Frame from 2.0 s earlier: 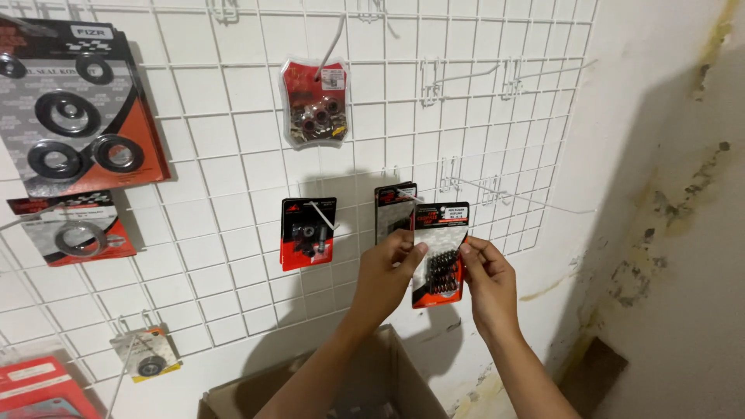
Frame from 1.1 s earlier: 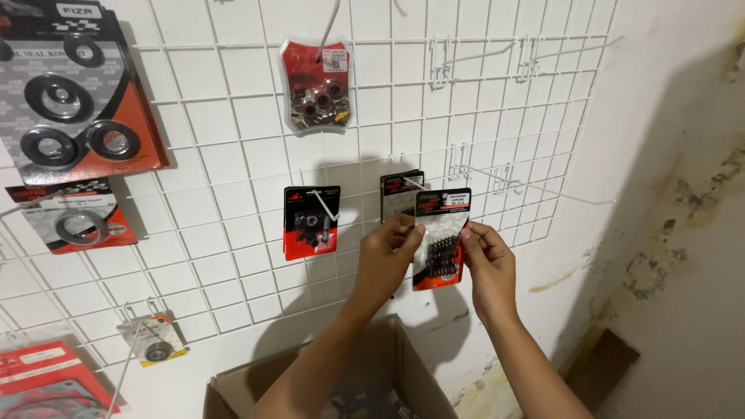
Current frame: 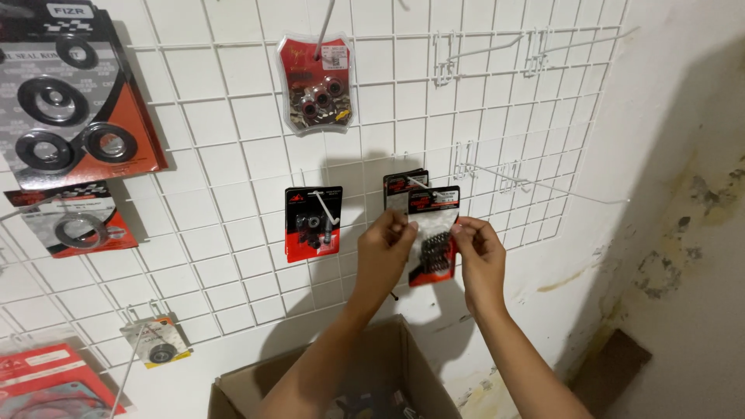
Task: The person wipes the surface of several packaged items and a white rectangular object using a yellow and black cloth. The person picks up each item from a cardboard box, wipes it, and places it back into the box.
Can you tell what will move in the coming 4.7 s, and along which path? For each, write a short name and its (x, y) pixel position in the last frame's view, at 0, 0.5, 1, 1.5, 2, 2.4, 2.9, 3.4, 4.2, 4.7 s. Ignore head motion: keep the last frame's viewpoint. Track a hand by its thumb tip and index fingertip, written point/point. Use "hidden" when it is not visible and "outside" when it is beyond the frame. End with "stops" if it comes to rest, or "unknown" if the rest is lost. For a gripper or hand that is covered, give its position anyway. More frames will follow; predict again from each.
black and red card pack of springs: (433, 236) (418, 218) (411, 216) (423, 275) stops
left hand: (414, 227)/(408, 230) (404, 212)/(395, 213) (396, 212)/(390, 214) (381, 268)/(380, 268) outside/(328, 417) outside outside outside/(335, 414) outside/(334, 400) (297, 417)/(331, 417)
right hand: (452, 226)/(455, 218) (436, 211)/(440, 205) (433, 215)/(435, 209) (416, 267)/(421, 260) outside outside outside (343, 408)/(352, 384) (381, 372)/(389, 362) (345, 413)/(347, 386)

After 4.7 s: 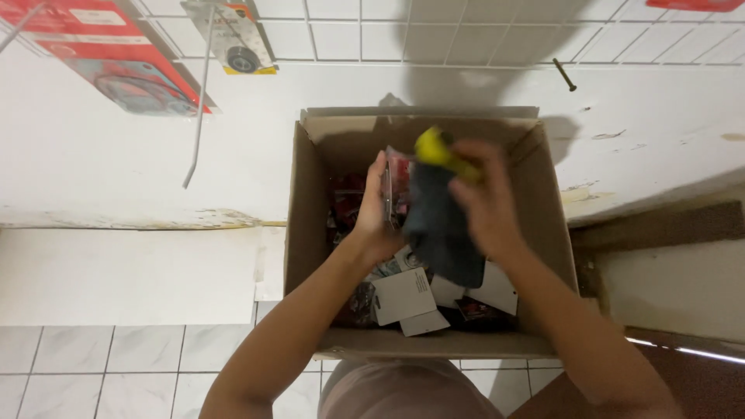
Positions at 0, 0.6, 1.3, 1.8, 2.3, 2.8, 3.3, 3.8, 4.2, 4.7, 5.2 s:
yellow and black cloth: (445, 209) (434, 209) (430, 199) (445, 199) (440, 197) (495, 185) (423, 204) (455, 188) (427, 209) stops
red and clear blister pack of rollers: (398, 189) (402, 212) (415, 216) (411, 205) (419, 221) (403, 204) (412, 205) (424, 206) hidden hidden hidden
left hand: (382, 157)/(414, 169) (385, 157)/(424, 172) (404, 163)/(441, 182) (399, 168)/(422, 185) (407, 162)/(432, 182) (385, 164)/(417, 174) (396, 159)/(438, 183) (418, 175)/(456, 172) (404, 157)/(437, 171) (409, 173)/(431, 184) (407, 171)/(440, 184)
right hand: (449, 175)/(457, 146) (445, 188)/(424, 184) (456, 177)/(433, 177) (430, 205)/(422, 217) (450, 188)/(443, 199) (534, 162)/(555, 125) (416, 252)/(404, 199) (454, 201)/(457, 173) (433, 230)/(438, 201) (436, 217)/(439, 187) (429, 227)/(422, 194)

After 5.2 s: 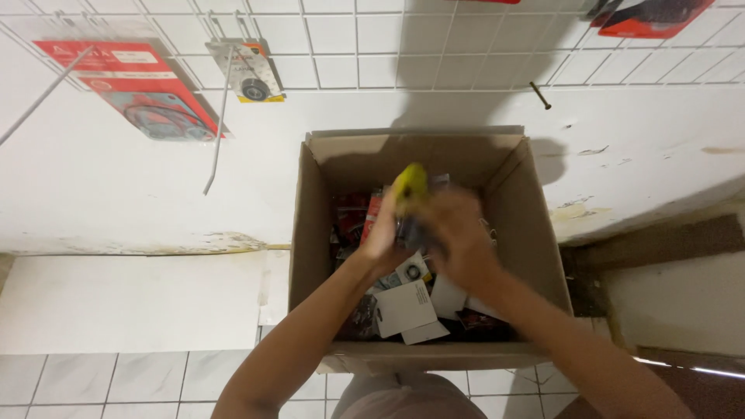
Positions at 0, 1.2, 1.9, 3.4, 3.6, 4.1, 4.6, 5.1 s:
yellow and black cloth: (413, 209) (445, 212) (424, 189) (424, 233) (463, 204) (395, 210) (426, 184) (442, 176)
red and clear blister pack of rollers: hidden (400, 198) hidden (399, 193) (405, 198) (412, 186) (409, 212) (420, 205)
left hand: (399, 182)/(431, 193) (366, 157)/(417, 163) (403, 175)/(420, 167) (363, 152)/(410, 154) (366, 152)/(415, 156) (382, 164)/(411, 184) (394, 171)/(427, 158) (446, 166)/(422, 177)
right hand: (422, 234)/(414, 203) (459, 219)/(447, 184) (445, 201)/(427, 151) (434, 254)/(406, 233) (482, 213)/(461, 175) (402, 230)/(391, 188) (452, 194)/(422, 153) (464, 186)/(439, 145)

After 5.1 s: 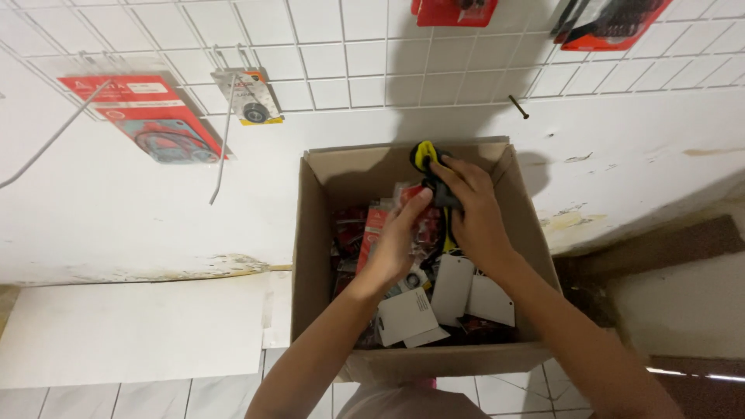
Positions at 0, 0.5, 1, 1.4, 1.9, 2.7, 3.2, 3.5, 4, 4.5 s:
yellow and black cloth: (435, 186) (436, 191) (427, 212) (423, 218) (425, 257) (415, 220) (427, 232) (438, 226) (437, 172) (404, 207)
red and clear blister pack of rollers: (417, 215) (404, 209) (383, 189) (395, 192) (395, 197) (396, 192) (401, 194) (406, 198) (417, 215) (422, 189)
left hand: (438, 177)/(418, 190) (407, 177)/(416, 188) (375, 162)/(383, 175) (375, 165)/(378, 183) (369, 174)/(400, 176) (367, 168)/(397, 161) (392, 175)/(389, 150) (371, 162)/(398, 148) (395, 171)/(409, 170) (398, 157)/(420, 157)
right hand: (456, 195)/(431, 158) (463, 204)/(436, 159) (450, 230)/(420, 187) (434, 253)/(409, 217) (446, 270)/(413, 239) (426, 251)/(393, 233) (450, 258)/(413, 231) (457, 258)/(422, 231) (459, 193)/(432, 159) (422, 229)/(390, 201)

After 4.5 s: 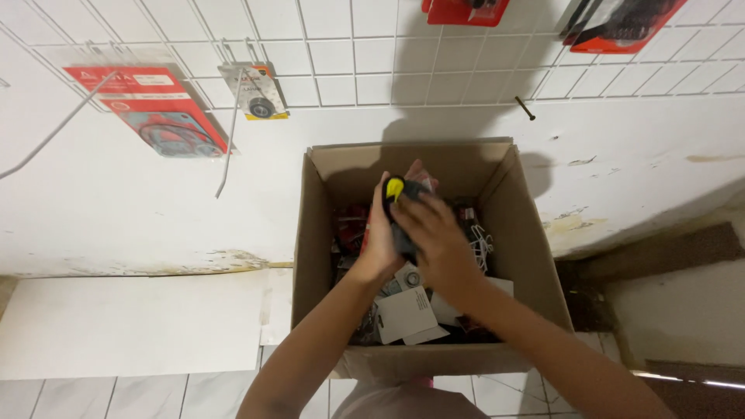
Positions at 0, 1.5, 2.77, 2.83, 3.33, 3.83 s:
yellow and black cloth: (403, 209) (408, 235) (412, 228) (426, 209) (416, 216) (396, 258)
red and clear blister pack of rollers: (421, 192) (413, 200) (428, 207) (427, 234) (423, 237) (412, 214)
left hand: (397, 160)/(419, 161) (383, 170)/(389, 174) (420, 229)/(419, 211) (418, 226)/(420, 213) (440, 265)/(427, 216) (394, 201)/(421, 208)
right hand: (421, 232)/(390, 204) (432, 262)/(397, 232) (438, 259)/(413, 230) (442, 252)/(419, 211) (438, 259)/(417, 219) (420, 265)/(393, 255)

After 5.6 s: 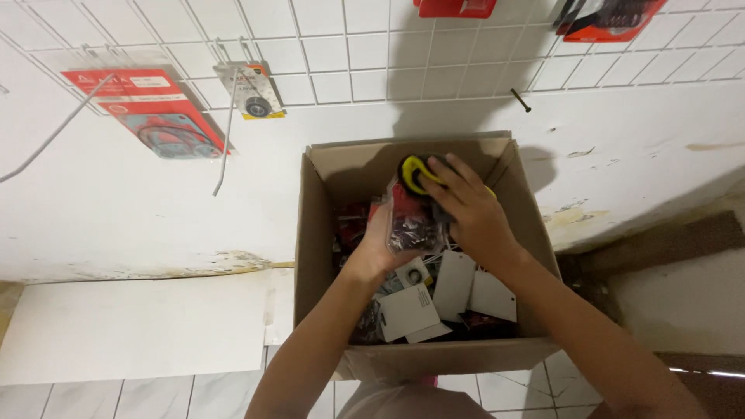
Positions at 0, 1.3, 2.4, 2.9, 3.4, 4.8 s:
yellow and black cloth: (426, 184) (445, 232) (422, 175) (397, 204) (388, 219) (398, 194)
red and clear blister pack of rollers: (414, 218) (412, 196) (411, 219) (408, 199) (404, 181) hidden
left hand: (425, 222)/(423, 201) (411, 190)/(389, 172) (396, 170)/(419, 178) (379, 171)/(403, 161) (376, 174)/(396, 166) (383, 159)/(394, 159)
right hand: (444, 204)/(419, 187) (427, 231)/(444, 195) (429, 212)/(416, 166) (408, 231)/(400, 185) (389, 242)/(385, 199) (402, 224)/(400, 179)

